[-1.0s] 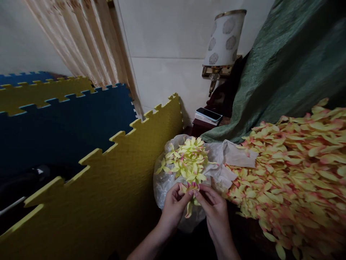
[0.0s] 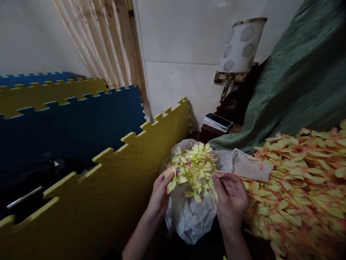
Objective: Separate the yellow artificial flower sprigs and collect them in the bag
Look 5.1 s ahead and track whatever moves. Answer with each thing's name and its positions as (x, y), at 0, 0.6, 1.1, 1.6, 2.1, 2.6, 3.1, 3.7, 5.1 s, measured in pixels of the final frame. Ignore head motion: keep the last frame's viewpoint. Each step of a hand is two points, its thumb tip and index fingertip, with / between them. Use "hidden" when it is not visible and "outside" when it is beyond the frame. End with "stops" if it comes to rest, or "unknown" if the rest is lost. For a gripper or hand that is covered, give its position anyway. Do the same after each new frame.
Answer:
yellow artificial flower sprig stack: (171, 179) (189, 182) (178, 182) (187, 191) (191, 195) (179, 181) (188, 188) (183, 182) (180, 178)
left hand: (176, 172)/(177, 170) (195, 177)/(194, 174) (184, 173)/(182, 173) (196, 183)/(192, 182) (198, 187)/(197, 188) (184, 172)/(185, 175) (196, 181)/(191, 179) (186, 173)/(187, 177) (183, 170)/(184, 173)
right hand: (214, 177)/(222, 178) (193, 176)/(194, 175) (210, 146)/(209, 147) (188, 178)/(189, 180) (192, 187)/(196, 184) (208, 165)/(208, 163) (188, 178)/(191, 178) (206, 156)/(206, 153) (198, 141)/(198, 143)

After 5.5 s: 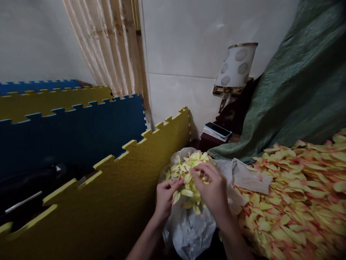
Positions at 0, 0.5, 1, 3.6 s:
left hand: (184, 182)/(183, 184) (185, 186)/(186, 187) (186, 183)/(185, 190) (188, 169)/(189, 165)
right hand: (193, 169)/(193, 169) (204, 164)/(204, 167) (186, 187)/(187, 187) (196, 160)/(200, 155)

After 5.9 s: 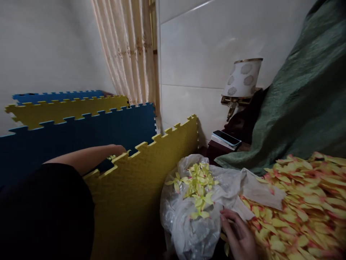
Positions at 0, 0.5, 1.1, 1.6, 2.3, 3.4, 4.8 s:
yellow artificial flower sprig stack: hidden hidden outside outside outside (216, 236) (212, 235)
right hand: (222, 217)/(220, 216) (239, 242)/(238, 239) outside outside outside (227, 230)/(226, 234) (214, 227)/(215, 231)

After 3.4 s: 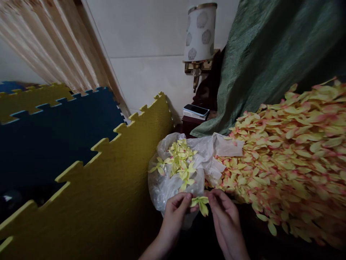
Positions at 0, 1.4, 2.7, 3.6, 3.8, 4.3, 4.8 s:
yellow artificial flower sprig stack: (200, 203) (197, 205) (188, 192) (188, 192) (186, 192) (178, 185) (154, 175)
left hand: (193, 195)/(196, 199) (198, 197)/(203, 197) (192, 186)/(195, 186) (191, 185)/(191, 187) (188, 182)/(188, 188) (176, 176)/(177, 180) (157, 169)/(158, 170)
right hand: (208, 193)/(208, 195) (198, 195)/(199, 198) (185, 191)/(188, 184) (191, 183)/(188, 180) (192, 183)/(191, 174) (189, 185)/(191, 178) (207, 163)/(208, 160)

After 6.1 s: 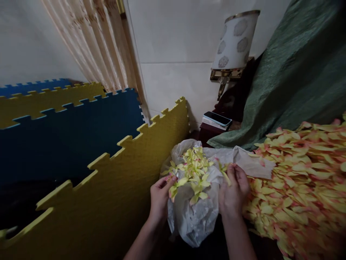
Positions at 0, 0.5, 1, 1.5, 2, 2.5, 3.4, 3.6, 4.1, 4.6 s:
yellow artificial flower sprig stack: (175, 186) (187, 200) (196, 200) (185, 188) (187, 187) (194, 190) (193, 190) (186, 189) (192, 199) (192, 195)
left hand: (179, 179)/(177, 178) (194, 190)/(187, 193) (198, 197)/(194, 192) (189, 183)/(186, 182) (190, 182)/(185, 180) (194, 184)/(190, 177) (190, 184)/(189, 174) (187, 182)/(185, 176) (197, 193)/(192, 193) (193, 188)/(193, 188)
right hand: (225, 165)/(224, 162) (185, 189)/(187, 184) (199, 187)/(197, 185) (211, 182)/(210, 181) (214, 162)/(219, 155) (204, 176)/(204, 176) (201, 173)/(198, 181) (204, 161)/(204, 162) (190, 191)/(191, 189) (197, 183)/(196, 182)

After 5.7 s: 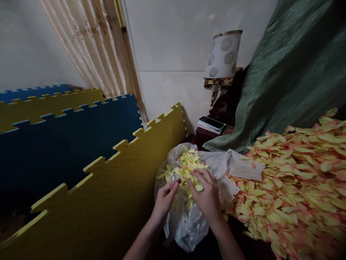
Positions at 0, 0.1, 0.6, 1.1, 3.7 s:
yellow artificial flower sprig stack: (178, 186) (181, 194) (184, 197) (188, 207) hidden
left hand: (180, 184)/(182, 181) (182, 185)/(184, 182) (184, 187)/(187, 186) (192, 197)/(188, 205) outside
right hand: (188, 179)/(188, 172) (184, 190)/(182, 185) (188, 196)/(185, 199) (192, 201)/(191, 197) outside

